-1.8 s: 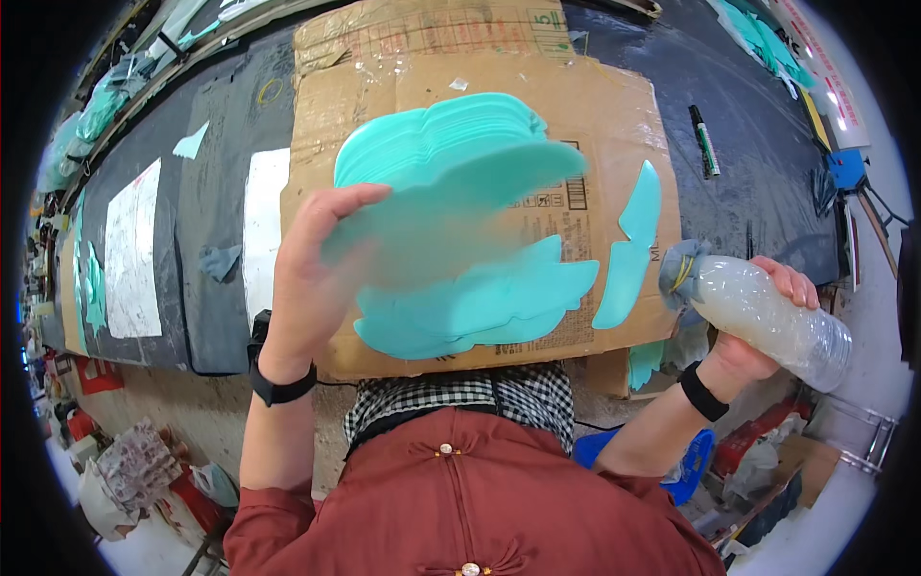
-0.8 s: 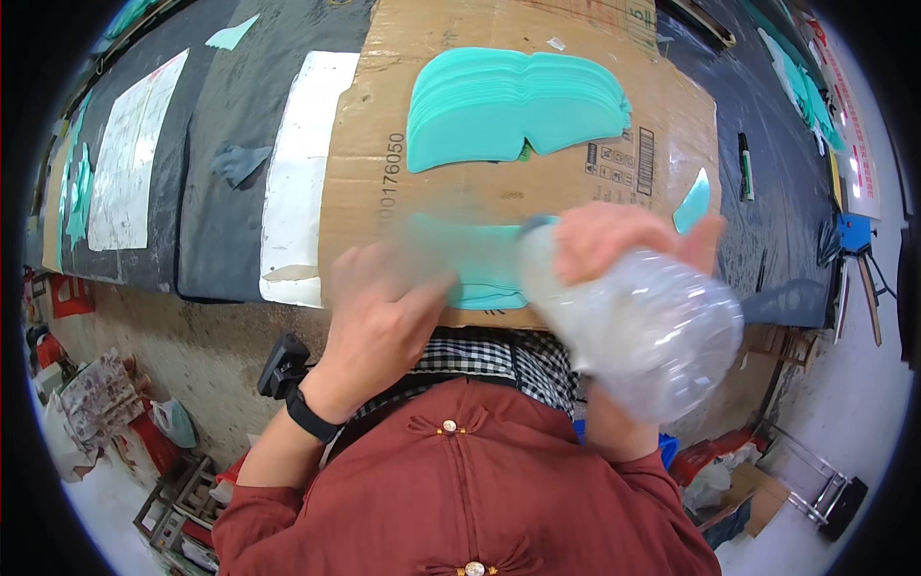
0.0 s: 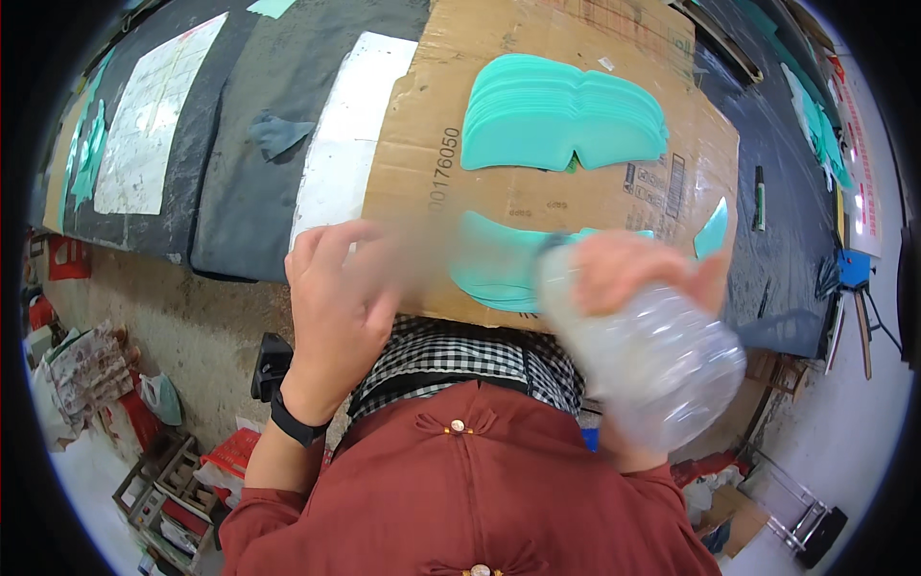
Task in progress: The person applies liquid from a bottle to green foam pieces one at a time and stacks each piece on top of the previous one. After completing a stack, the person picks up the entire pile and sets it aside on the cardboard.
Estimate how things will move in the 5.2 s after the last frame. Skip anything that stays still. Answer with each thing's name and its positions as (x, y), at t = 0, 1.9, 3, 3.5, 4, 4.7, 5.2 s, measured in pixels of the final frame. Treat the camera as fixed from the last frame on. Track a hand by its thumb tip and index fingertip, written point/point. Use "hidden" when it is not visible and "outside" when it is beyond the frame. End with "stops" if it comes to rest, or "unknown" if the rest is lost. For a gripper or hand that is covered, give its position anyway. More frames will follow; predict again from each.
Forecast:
clear plastic bottle with cloth tip: (640, 343) (740, 357) (719, 364) (738, 365) (709, 346) (569, 343) (559, 372)
green foam piece: (530, 262) (581, 272) (612, 313) (609, 261) (579, 273) (480, 248) (480, 248)
left hand: (386, 271)/(399, 246) (478, 279)/(486, 233) (491, 277)/(497, 253) (487, 294)/(504, 295) (472, 301)/(508, 286) (400, 286)/(420, 269) (397, 292)/(410, 275)
right hand: (700, 262)/(606, 301) (785, 358)/(770, 361) (761, 352)/(754, 372) (783, 345)/(776, 371) (764, 316)/(713, 316) (650, 207)/(553, 285) (625, 260)/(518, 305)

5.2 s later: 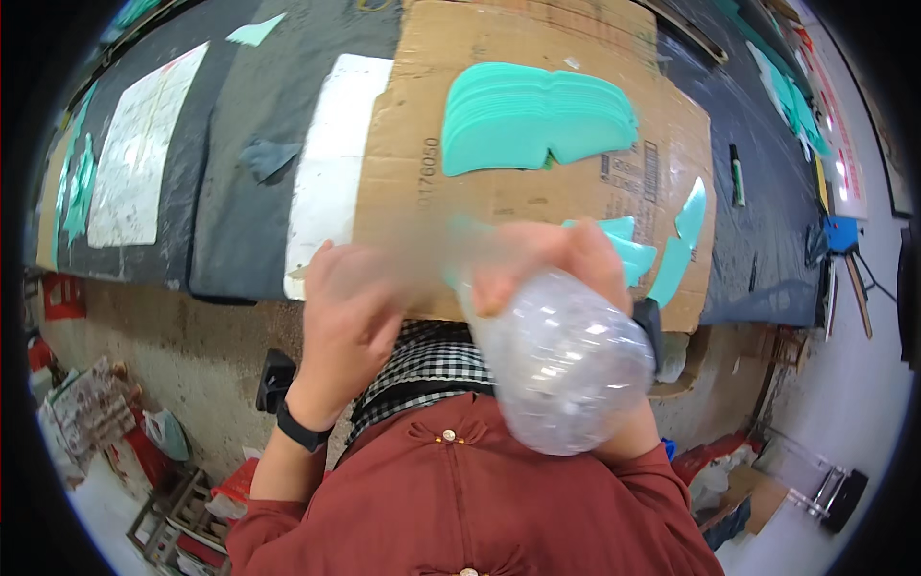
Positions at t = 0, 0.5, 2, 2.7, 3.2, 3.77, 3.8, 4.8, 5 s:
clear plastic bottle with cloth tip: (554, 350) (677, 286) (719, 310) (651, 308) (522, 357) (526, 352) (553, 345) (656, 266) (698, 317)
green foam piece: (543, 135) (543, 135) (499, 133) (483, 263) (490, 255) stops
left hand: (391, 300)/(402, 281) (373, 276)/(382, 260) (444, 147)/(436, 111) (457, 274)/(459, 235) (421, 306)/(435, 280) (353, 304)/(360, 280) (344, 305)/(351, 279) (450, 281)/(450, 253) (453, 280)/(455, 242)
right hand: (601, 236)/(508, 293) (722, 243)/(665, 248) (733, 286)/(696, 289) (706, 239)/(632, 254) (571, 219)/(483, 276) (567, 196)/(482, 243) (593, 205)/(494, 256) (688, 238)/(640, 205) (721, 265)/(637, 262)

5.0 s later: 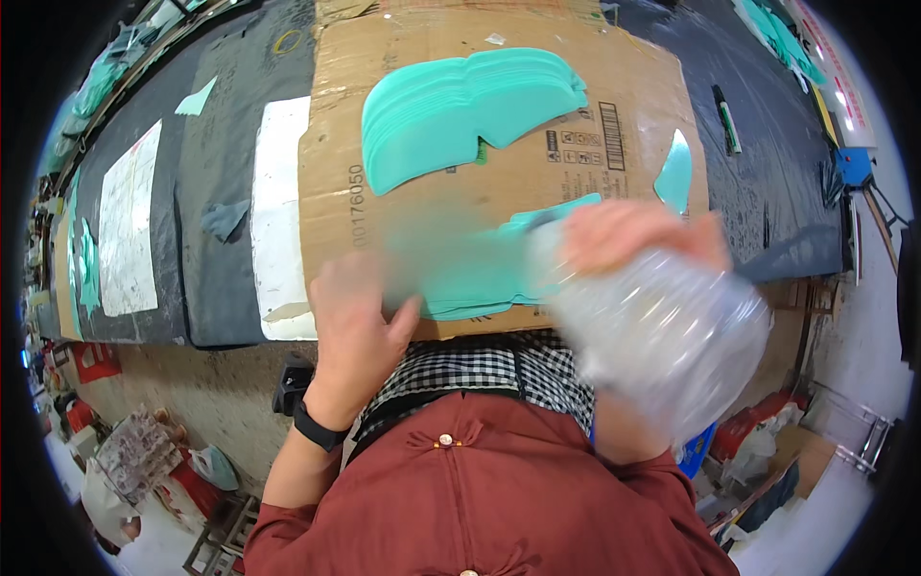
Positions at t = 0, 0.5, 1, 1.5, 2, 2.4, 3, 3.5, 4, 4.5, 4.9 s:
clear plastic bottle with cloth tip: (651, 324) (717, 296) (517, 380) (470, 214) (703, 287) (707, 280) (660, 281) (589, 324) (451, 369) (481, 394) (541, 330)
left hand: (409, 299)/(400, 262) (403, 301)/(394, 262) (400, 307)/(389, 260) (330, 309)/(317, 277) (407, 293)/(396, 257) (426, 333)/(427, 312) (407, 309)/(438, 291) (394, 335)/(416, 312) (333, 322)/(339, 301) (308, 333)/(309, 314) (323, 329)/(326, 308)
right hand: (677, 250)/(563, 262) (770, 262)/(721, 256) (516, 284)/(480, 286) (437, 207)/(446, 165) (762, 251)/(709, 255) (765, 265)/(728, 260) (713, 195)/(623, 232) (657, 184)/(545, 251) (468, 204)/(389, 299) (515, 291)/(429, 361) (527, 238)/(470, 260)

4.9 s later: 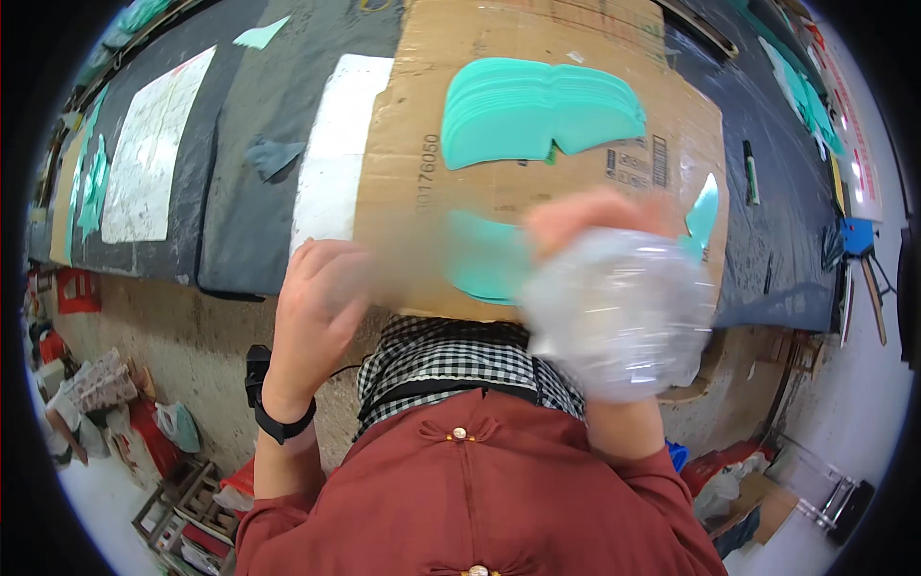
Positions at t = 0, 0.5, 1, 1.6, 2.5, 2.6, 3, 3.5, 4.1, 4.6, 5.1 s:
clear plastic bottle with cloth tip: (616, 310) (515, 374) (622, 264) (526, 305) (714, 290) (716, 294) (717, 267) (620, 173) (534, 191) (683, 160) (511, 191)
green foam piece: (547, 127) (547, 127) (547, 127) (547, 127) (542, 126) (540, 128) (528, 164) (493, 175) (442, 189) (517, 168) (447, 195)
left hand: (361, 290)/(370, 268) (390, 284)/(407, 252) (390, 256)/(405, 230) (351, 236)/(354, 214) (469, 153)/(462, 107) (466, 153)/(461, 108) (458, 196)/(454, 150) (394, 220)/(402, 194) (349, 238)/(349, 216) (357, 228)/(358, 204) (336, 245)/(341, 218)
right hand: (623, 226)/(555, 240) (602, 242)/(516, 248) (630, 243)/(626, 189) (567, 237)/(520, 224) (761, 260)/(709, 260) (765, 261)/(717, 260) (770, 244)/(722, 233) (636, 125)/(580, 102) (595, 101)/(511, 95) (681, 143)/(673, 119) (507, 143)/(478, 116)

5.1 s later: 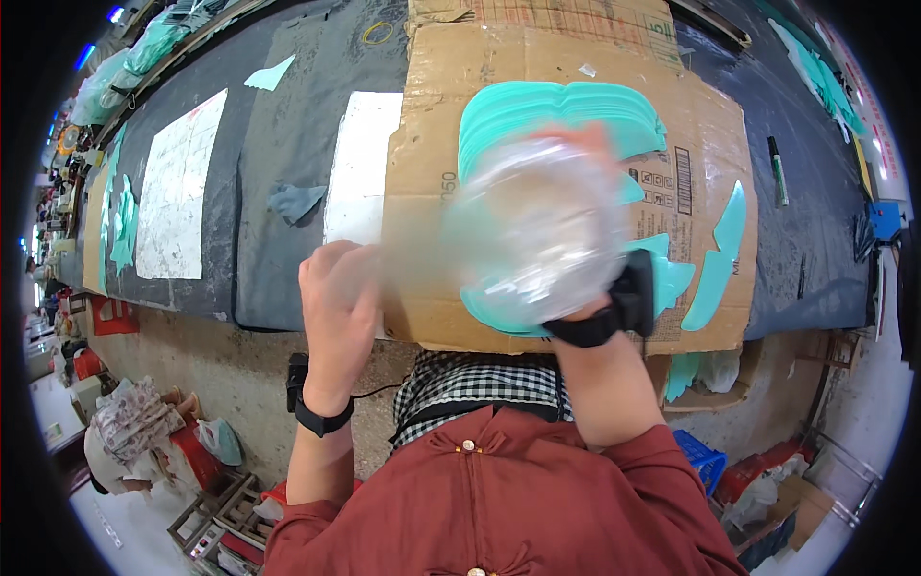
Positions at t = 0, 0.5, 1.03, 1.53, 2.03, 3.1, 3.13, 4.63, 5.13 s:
clear plastic bottle with cloth tip: (535, 230) (734, 177) (673, 216) (732, 247) (742, 281) (680, 223) (706, 226) (781, 341) (726, 316)
green foam piece: (475, 230) (548, 197) (541, 211) (542, 197) (543, 195) (489, 224) (510, 215) (579, 268) (565, 287)
left hand: (370, 284)/(372, 257) (411, 247)/(405, 221) (427, 221)/(429, 203) (441, 213)/(436, 196) (441, 212)/(436, 195) (386, 236)/(390, 211) (410, 234)/(414, 209) (512, 313)/(532, 304) (496, 337)/(528, 311)
right hand: (527, 183)/(498, 152) (686, 156)/(731, 142) (626, 181)/(629, 146) (783, 248)/(765, 225) (793, 268)/(785, 270) (703, 208)/(652, 183) (753, 213)/(726, 196) (840, 336)/(834, 329) (787, 255)/(713, 245)

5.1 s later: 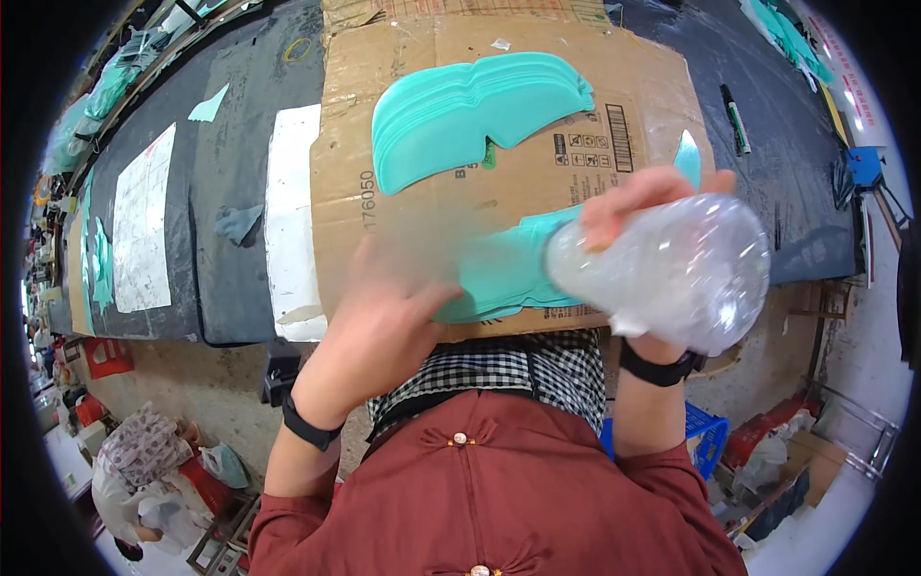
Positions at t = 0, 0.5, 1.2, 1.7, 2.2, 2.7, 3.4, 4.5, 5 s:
clear plastic bottle with cloth tip: (665, 271) (714, 237) (475, 325) (529, 362) (587, 209) (496, 193) (716, 230) (375, 379) (686, 226)
green foam piece: (511, 266) (518, 265) (492, 260) stops
left hand: (430, 323)/(456, 293) (424, 346)/(437, 309) (359, 340)/(356, 313) (356, 331)/(357, 307) (338, 321)/(335, 295) (331, 321)/(327, 289) (313, 237)/(309, 221) (390, 175)/(376, 141) (406, 181)/(387, 140)
right hand: (733, 193)/(634, 193) (771, 221)/(705, 176) (482, 154)/(402, 243) (538, 236)/(473, 253) (544, 198)/(552, 144) (428, 194)/(435, 145) (707, 207)/(699, 186) (457, 228)/(398, 268) (735, 201)/(713, 167)

